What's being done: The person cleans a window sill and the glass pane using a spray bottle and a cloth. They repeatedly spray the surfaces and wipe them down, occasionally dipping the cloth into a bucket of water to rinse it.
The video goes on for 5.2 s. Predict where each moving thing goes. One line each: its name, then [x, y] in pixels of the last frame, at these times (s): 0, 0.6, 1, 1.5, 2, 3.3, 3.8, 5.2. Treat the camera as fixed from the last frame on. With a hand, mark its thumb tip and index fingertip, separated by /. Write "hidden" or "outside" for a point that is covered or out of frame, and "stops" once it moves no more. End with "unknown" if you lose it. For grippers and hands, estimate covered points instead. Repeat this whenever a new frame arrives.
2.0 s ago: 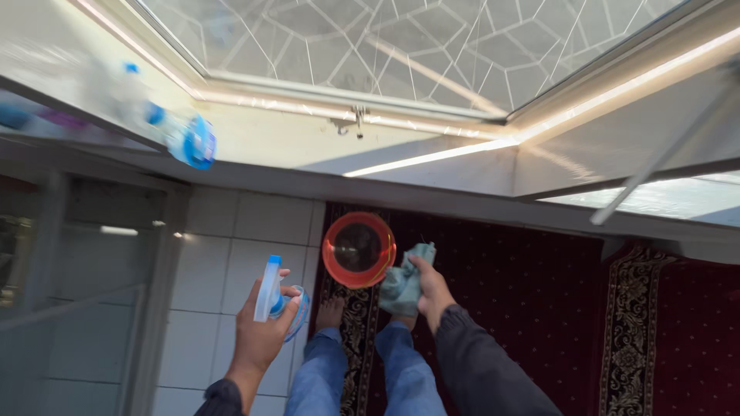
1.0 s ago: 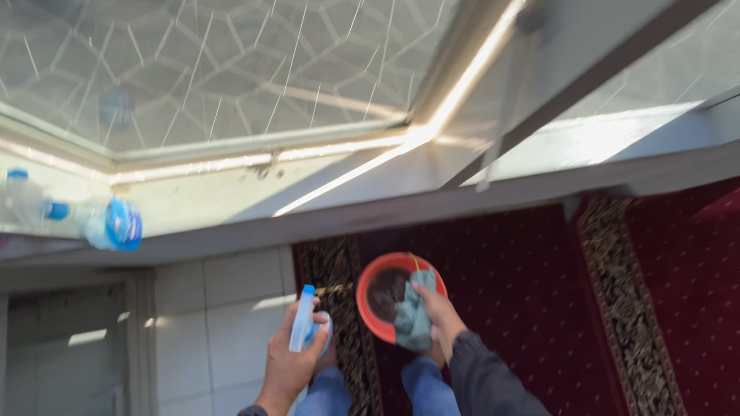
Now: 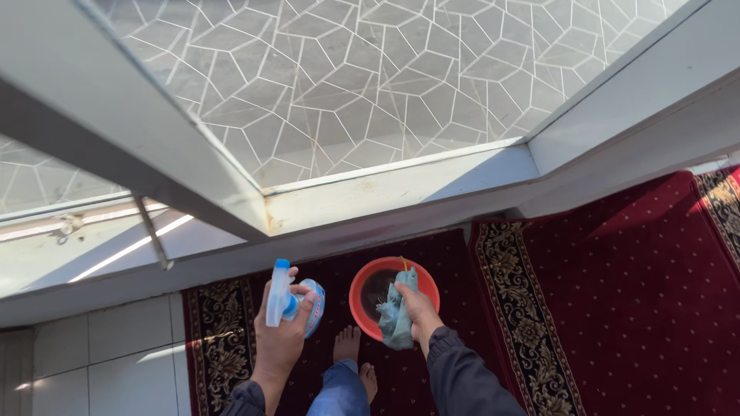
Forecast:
blue spray bottle: [295, 303] [312, 258] [300, 225] [344, 254] [373, 268] [481, 216] [508, 200] [363, 271]
green cloth: [397, 312] [412, 299] [424, 298] [443, 255] [468, 238] [523, 236] [534, 232] [438, 175]
orange bucket with yellow handle: [393, 298] [407, 281] stops
left hand: [311, 295]/[293, 271] [325, 254]/[317, 245] [312, 214]/[303, 216] [355, 245]/[347, 243] [385, 261]/[370, 249] [490, 222]/[483, 209] [515, 206]/[508, 194] [378, 268]/[365, 260]
right hand: [398, 284]/[392, 293] [416, 276]/[413, 285] [421, 274]/[416, 286] [453, 240]/[434, 239] [473, 238]/[461, 231] [537, 220]/[521, 224] [548, 216]/[532, 217] [450, 183]/[446, 161]

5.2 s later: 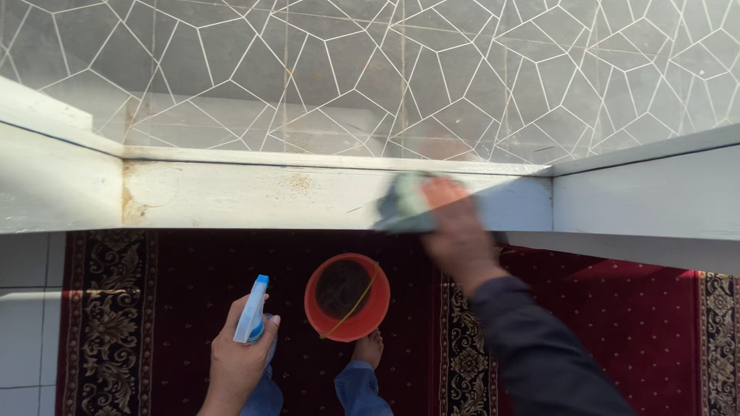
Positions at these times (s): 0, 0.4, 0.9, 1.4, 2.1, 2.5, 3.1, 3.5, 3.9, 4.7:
blue spray bottle: [254, 317] [296, 308] [299, 311] [300, 312] [328, 282] [314, 248] [295, 264] [274, 274] [223, 281] [116, 313]
green cloth: [407, 203] [410, 195] [521, 192] [520, 197] [515, 196] [529, 188] [530, 191] [505, 201] [458, 195] [209, 218]
left hand: [278, 318]/[266, 297] [318, 308]/[306, 284] [320, 315]/[308, 293] [320, 314]/[309, 292] [347, 280]/[336, 254] [335, 251]/[324, 225] [321, 263]/[307, 236] [297, 270]/[283, 241] [250, 273]/[234, 247] [145, 302]/[127, 275]
right hand: [422, 219]/[425, 186] [401, 209]/[404, 181] [512, 206]/[550, 184] [533, 219]/[533, 193] [514, 213]/[529, 185] [527, 197]/[545, 182] [535, 203]/[547, 188] [517, 208]/[522, 189] [451, 206]/[484, 176] [261, 237]/[245, 198]

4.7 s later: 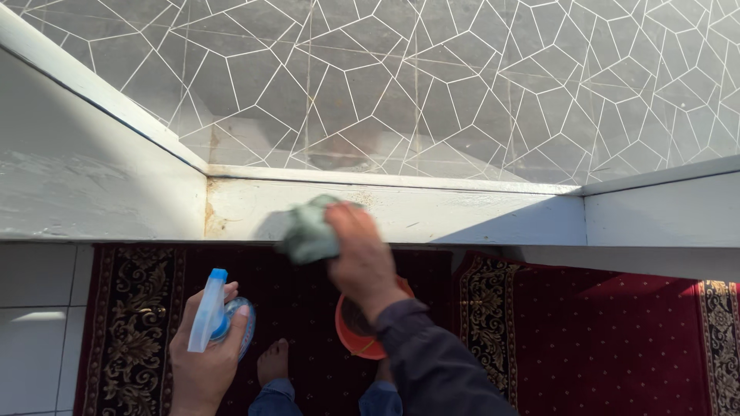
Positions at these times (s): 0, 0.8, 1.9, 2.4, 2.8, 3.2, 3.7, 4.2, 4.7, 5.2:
blue spray bottle: [221, 318] [311, 286] [290, 309] [277, 318] [280, 316] [297, 316] [270, 320] [236, 320] [198, 322] [189, 310]
green cloth: [312, 229] [404, 305] [466, 215] [452, 227] [452, 227] [445, 220] [395, 214] [400, 219] [267, 209] [252, 226]
left hand: [245, 307]/[228, 282] [332, 293]/[323, 273] [310, 316]/[301, 293] [297, 323]/[288, 302] [303, 322]/[294, 302] [318, 321]/[308, 301] [293, 321]/[285, 300] [261, 315]/[247, 293] [224, 319]/[213, 294] [217, 303]/[198, 281]
right hand: [342, 249]/[332, 213] [415, 280]/[403, 259] [429, 235]/[450, 208] [335, 246]/[351, 207] [335, 238]/[362, 204] [405, 243]/[440, 215] [363, 221]/[371, 202] [388, 233]/[403, 204] [231, 227]/[243, 191] [244, 266]/[222, 226]

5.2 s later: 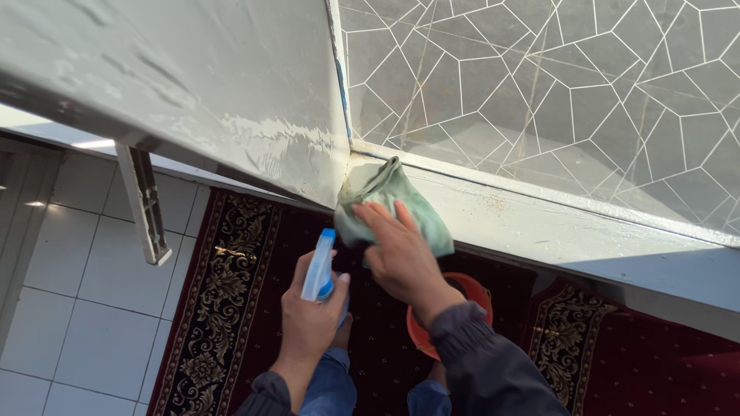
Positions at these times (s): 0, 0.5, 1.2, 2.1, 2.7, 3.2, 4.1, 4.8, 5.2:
blue spray bottle: [321, 274] [343, 252] [313, 297] [310, 301] [315, 284] [322, 284] [305, 288] [305, 301] [296, 285]
green cloth: [393, 208] [488, 241] [385, 186] [384, 196] [395, 203] [419, 201] [378, 214] [407, 204] [372, 201]
left hand: [346, 274]/[332, 249] [367, 257]/[352, 244] [326, 297]/[310, 277] [328, 300]/[310, 277] [332, 289]/[317, 267] [339, 285]/[325, 263] [325, 286]/[310, 263] [332, 295]/[316, 273] [331, 281]/[313, 258]
right hand: [375, 244]/[363, 202] [527, 242]/[509, 218] [354, 209]/[352, 185] [358, 219]/[356, 203] [401, 248]/[379, 209] [380, 210]/[385, 172] [360, 250]/[344, 203] [427, 239]/[402, 200] [355, 225]/[348, 183]

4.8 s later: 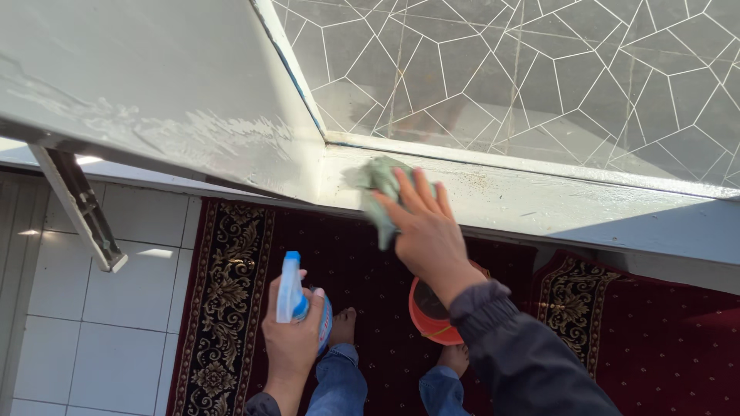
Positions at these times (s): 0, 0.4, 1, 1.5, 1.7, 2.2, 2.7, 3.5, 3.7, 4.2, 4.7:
blue spray bottle: [301, 300] [289, 285] [184, 215] [248, 188] [242, 187] [242, 187] hidden hidden hidden hidden hidden
green cloth: [384, 191] [348, 191] [429, 325] [484, 317] [498, 317] [531, 333] [477, 290] [450, 283] [447, 286] [451, 295] [460, 296]
left hand: [320, 290]/[302, 271] [316, 276]/[297, 255] [209, 207]/[173, 190] [255, 157]/[196, 130] [262, 184]/[181, 153] [485, 354]/[483, 339] [433, 295]/[428, 292] [429, 294]/[430, 285] [426, 296]/[422, 283] [449, 295]/[445, 298] [457, 302]/[454, 305]
right hand: [408, 224]/[379, 188] [336, 218]/[324, 176] [442, 327]/[433, 294] [514, 324]/[492, 300] [531, 328]/[511, 301] [545, 355]/[534, 325] [470, 308]/[476, 290] [432, 308]/[440, 297] [436, 305]/[437, 302] [455, 305]/[456, 293] [464, 310]/[465, 303]

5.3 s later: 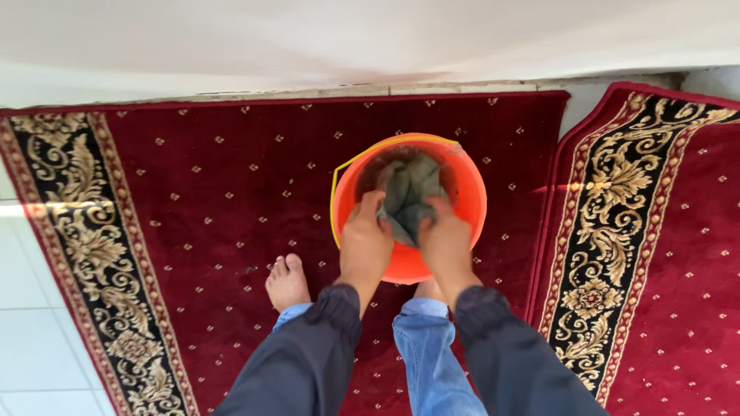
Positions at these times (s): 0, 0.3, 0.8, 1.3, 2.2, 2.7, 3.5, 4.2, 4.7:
green cloth: [408, 196] [395, 199] [406, 216] [406, 232] [421, 247] [409, 239] [402, 242] [410, 237] [398, 227]
left hand: [383, 218]/[380, 197] [388, 225]/[385, 212] [358, 246]/[359, 235] [358, 287]/[336, 260] [401, 279]/[388, 270] [389, 236]/[396, 246] [376, 262]/[366, 235] [413, 309]/[409, 270] [413, 237]/[421, 262]
right hand: [427, 217]/[432, 197] [407, 219]/[412, 202] [465, 237]/[454, 214] [459, 266]/[485, 240] [448, 229]/[440, 260] [427, 244]/[448, 264] [423, 275]/[419, 248] [433, 255]/[433, 229] [422, 285]/[421, 275]

